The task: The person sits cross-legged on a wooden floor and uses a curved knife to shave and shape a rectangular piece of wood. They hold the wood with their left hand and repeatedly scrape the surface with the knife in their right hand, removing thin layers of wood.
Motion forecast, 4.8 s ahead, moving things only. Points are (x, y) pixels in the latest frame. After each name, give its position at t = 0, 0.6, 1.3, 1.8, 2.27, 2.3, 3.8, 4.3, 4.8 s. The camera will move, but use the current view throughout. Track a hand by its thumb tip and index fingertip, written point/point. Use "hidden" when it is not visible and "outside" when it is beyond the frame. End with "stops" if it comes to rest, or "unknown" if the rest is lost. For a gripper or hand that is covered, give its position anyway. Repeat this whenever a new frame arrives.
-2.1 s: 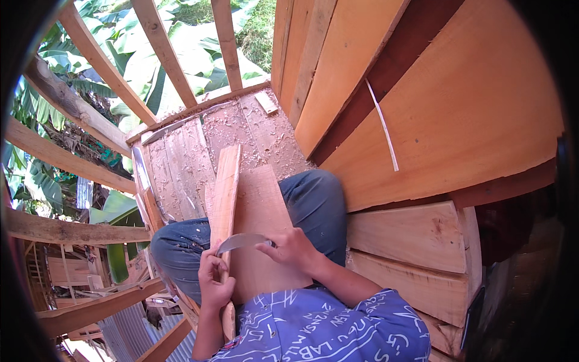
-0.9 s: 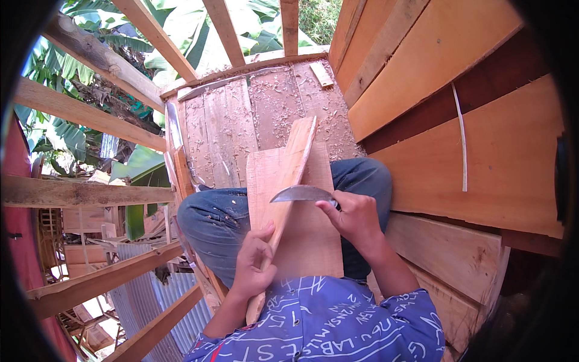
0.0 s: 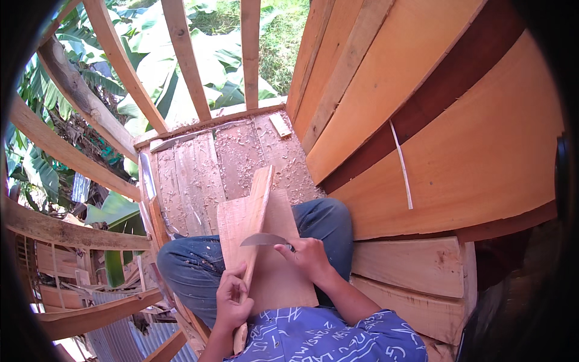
curved knife: (271, 239) (288, 233) (293, 197) (280, 203) (267, 228) (269, 219) (285, 176) (284, 185) (280, 220)
narrow wooden plank: (251, 235) (250, 249) (246, 243) (251, 234) (247, 231) (247, 232) (242, 241) (244, 237) (247, 246)
left hand: (247, 297)/(243, 294) (260, 291)/(256, 286) (261, 283)/(252, 272) (251, 292)/(241, 284) (247, 293)/(236, 286) (248, 294)/(237, 286) (238, 300)/(228, 291) (245, 301)/(235, 293) (247, 308)/(237, 301)
right hand: (275, 247)/(286, 247) (291, 238)/(300, 255) (288, 213)/(306, 221) (277, 219)/(298, 224) (276, 220)/(291, 220) (279, 213)/(293, 215) (279, 188)/(282, 189) (279, 200)/(286, 201) (281, 233)/(293, 238)

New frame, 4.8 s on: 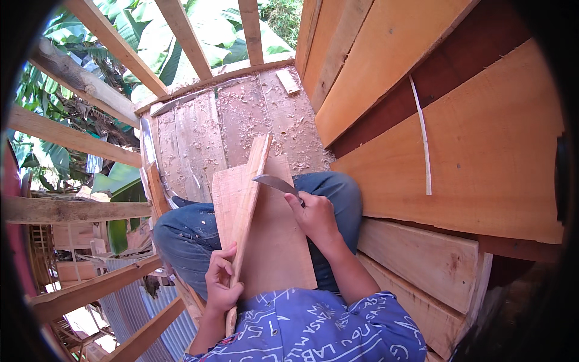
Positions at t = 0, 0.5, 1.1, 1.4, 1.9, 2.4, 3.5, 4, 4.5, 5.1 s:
curved knife: (281, 186) (264, 200) (253, 194) (259, 194) (246, 221) (245, 230) (241, 200) (236, 218) (232, 229) (244, 182)
narrow wooden plank: (243, 213) (244, 221) (237, 219) (239, 220) (239, 228) (242, 221) (234, 221) (235, 227) (232, 220) (232, 220)
right hand: (281, 201)/(295, 207) (263, 214)/(283, 213) (254, 211)/(274, 211) (259, 208)/(279, 208) (259, 225)/(275, 221) (255, 227)/(276, 220) (251, 202)/(269, 203) (249, 211)/(268, 209) (242, 220)/(259, 217) (250, 199)/(267, 198)

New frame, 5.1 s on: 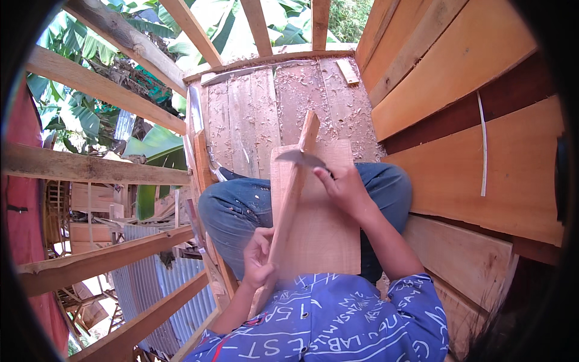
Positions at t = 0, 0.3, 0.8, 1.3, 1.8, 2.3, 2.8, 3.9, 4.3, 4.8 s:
curved knife: (308, 160) (312, 155) (296, 181) (294, 176) (298, 195) (327, 153) (336, 172) (361, 149) (474, 198) (319, 208)
narrow wooden plank: (289, 197) (289, 197) (288, 198) (291, 198) (292, 207) (297, 204) (306, 205) (312, 202) (303, 201) (299, 199)
left hand: (277, 262)/(265, 252) (277, 264)/(265, 253) (278, 264)/(264, 251) (280, 264)/(265, 250) (283, 264)/(269, 252) (288, 264)/(275, 254) (293, 266)/(282, 257) (290, 269)/(279, 258) (284, 265)/(273, 253) (286, 264)/(275, 253)
right hand: (312, 178)/(327, 180) (313, 177)/(326, 180) (310, 179)/(320, 185) (309, 182)/(319, 187) (308, 202)/(318, 200) (328, 175)/(340, 179) (341, 178)/(353, 184) (358, 158)/(359, 177) (452, 204)/(413, 219) (325, 219)/(325, 220)

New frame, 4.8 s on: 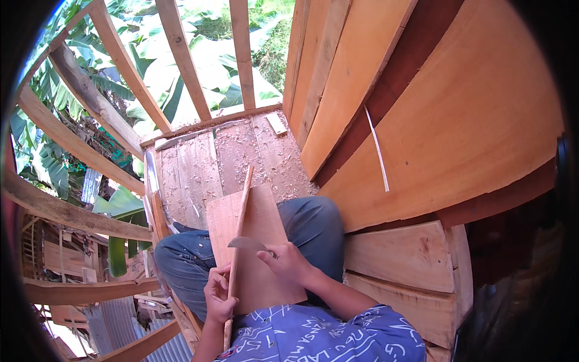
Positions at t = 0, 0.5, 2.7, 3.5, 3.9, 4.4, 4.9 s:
curved knife: (253, 244) (278, 220) (263, 208) (291, 171) (274, 226) (295, 203) (299, 199)
left hand: (235, 298)/(224, 288) (239, 293)/(228, 282) (234, 290)/(222, 276) (230, 290)/(218, 277) (231, 290)/(219, 276) (231, 290)/(220, 276) (239, 290)/(227, 269)
right hand: (258, 252)/(263, 255) (280, 228)/(288, 230) (268, 217)/(279, 227) (291, 187)/(293, 214) (268, 220)/(277, 245) (284, 221)/(296, 245) (282, 212)/(290, 237)

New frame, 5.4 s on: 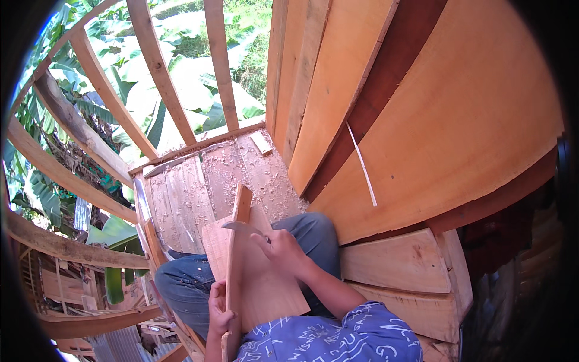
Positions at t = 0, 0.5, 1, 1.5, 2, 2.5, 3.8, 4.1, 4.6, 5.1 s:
curved knife: (247, 229) (228, 255) (233, 231) (222, 254) (222, 253) (223, 253) (226, 252) (228, 253) stops
right hand: (250, 243)/(265, 246) (239, 252)/(253, 253) (236, 243)/(253, 246) (228, 260)/(248, 260) (229, 260)/(249, 261) (230, 260)/(247, 260) (232, 260)/(250, 260) (234, 260)/(252, 260) (232, 260)/(249, 260) (234, 260)/(252, 256)

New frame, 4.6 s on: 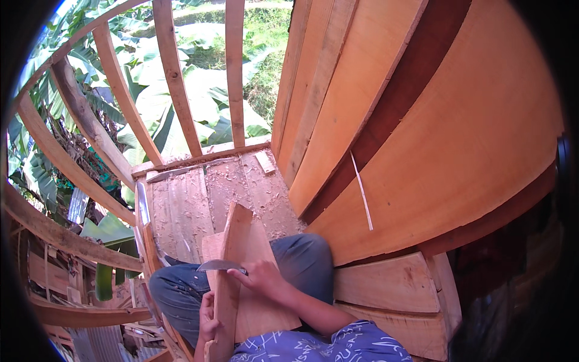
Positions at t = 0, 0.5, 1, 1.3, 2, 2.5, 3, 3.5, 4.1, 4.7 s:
curved knife: (225, 265) (228, 264) (239, 258) (247, 244) (246, 239) (240, 253) (241, 264) (272, 211) (239, 250) (247, 243)
narrow wooden plank: (227, 278) (227, 279) (231, 281) (232, 279) (232, 280) (233, 280) (239, 283) (239, 279) (232, 277) (239, 272)
left hand: (222, 324)/(216, 292) (224, 325)/(219, 293) (229, 327)/(224, 295) (229, 327)/(224, 296) (232, 326)/(226, 294) (231, 326)/(227, 295) (238, 322)/(236, 290) (231, 327)/(229, 295) (223, 323)/(223, 294) (230, 307)/(227, 280)
right hand: (230, 272)/(246, 274) (231, 272)/(248, 271) (246, 265)/(260, 266) (252, 251)/(264, 256) (248, 250)/(261, 256) (245, 262)/(258, 263) (255, 246)/(272, 251) (265, 229)/(275, 240) (243, 260)/(259, 262) (247, 257)/(259, 256)

